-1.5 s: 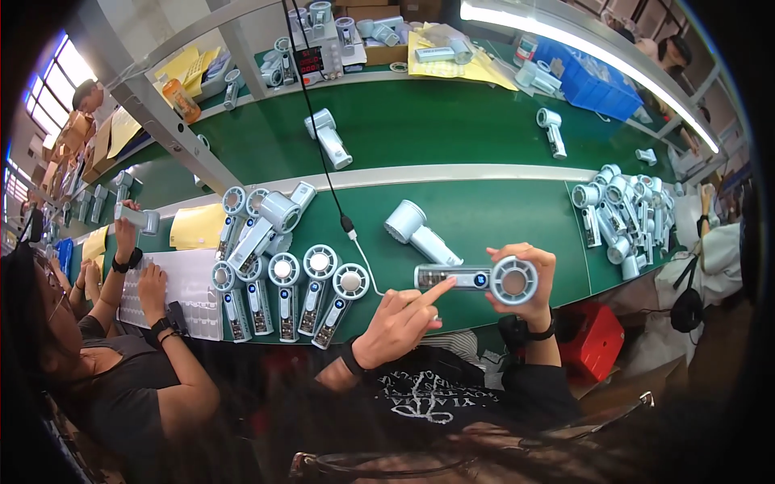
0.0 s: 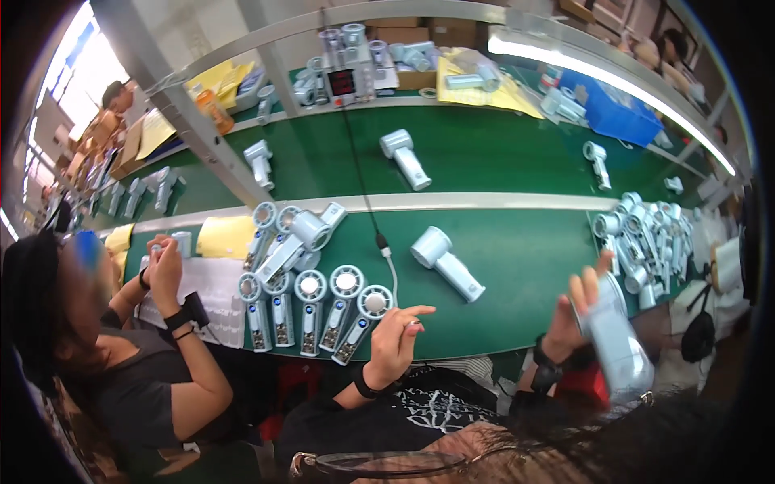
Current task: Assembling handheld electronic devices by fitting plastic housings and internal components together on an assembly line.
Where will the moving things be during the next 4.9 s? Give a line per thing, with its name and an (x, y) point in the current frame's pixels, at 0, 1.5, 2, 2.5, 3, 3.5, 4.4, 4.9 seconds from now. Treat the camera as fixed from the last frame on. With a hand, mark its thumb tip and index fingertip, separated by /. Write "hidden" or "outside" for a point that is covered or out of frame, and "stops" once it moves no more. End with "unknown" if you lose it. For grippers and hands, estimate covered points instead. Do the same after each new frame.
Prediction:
light blue handheld fan: (615, 336) (616, 169) stops
light blue handheld fan: (406, 159) (446, 155) (502, 197) (510, 253) (509, 258) (496, 270) (499, 316) (545, 327)
white charging cable with black lead: (394, 276) (397, 277) (398, 283) (424, 284) (413, 282) (411, 275) (408, 279) (396, 281)
left hand: (419, 321)/(419, 327) (413, 321)/(411, 326) (433, 323)/(435, 325) (477, 310)/(478, 313) (465, 310)/(463, 311) (449, 313)/(443, 321) (426, 323)/(424, 341) (389, 330)/(393, 339)
right hand: (615, 334)/(620, 253) (447, 171)/(457, 151) (503, 223)/(490, 196) (516, 270)/(495, 234) (474, 286)/(496, 241) (472, 314)/(500, 255) (497, 338)/(529, 290) (553, 356)/(613, 310)

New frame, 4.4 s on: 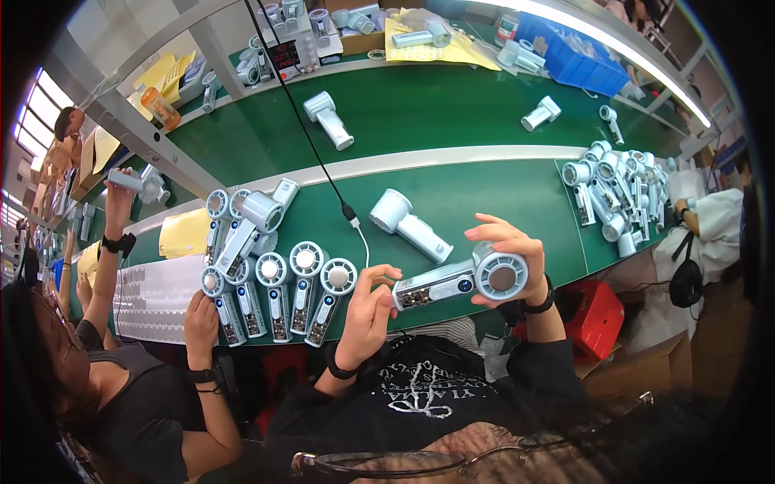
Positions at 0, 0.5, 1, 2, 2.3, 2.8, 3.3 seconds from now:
light blue handheld fan: (466, 278) (519, 293) (630, 311) (474, 106) (490, 104) stops
light blue handheld fan: (328, 120) (328, 120) (328, 120) (328, 120) (328, 120) (402, 104) (479, 216)
left hand: (391, 292)/(393, 312) (352, 306)/(360, 315) (368, 281)/(375, 300) (377, 276)/(385, 287) (374, 281)/(382, 291) (376, 287)/(385, 299) (432, 284)/(433, 289)
right hand: (470, 300)/(497, 245) (533, 315)/(594, 261) (627, 262)/(658, 267) (492, 101)/(506, 103) (434, 100)/(452, 85) (419, 135)/(424, 112) (485, 215)/(459, 185)

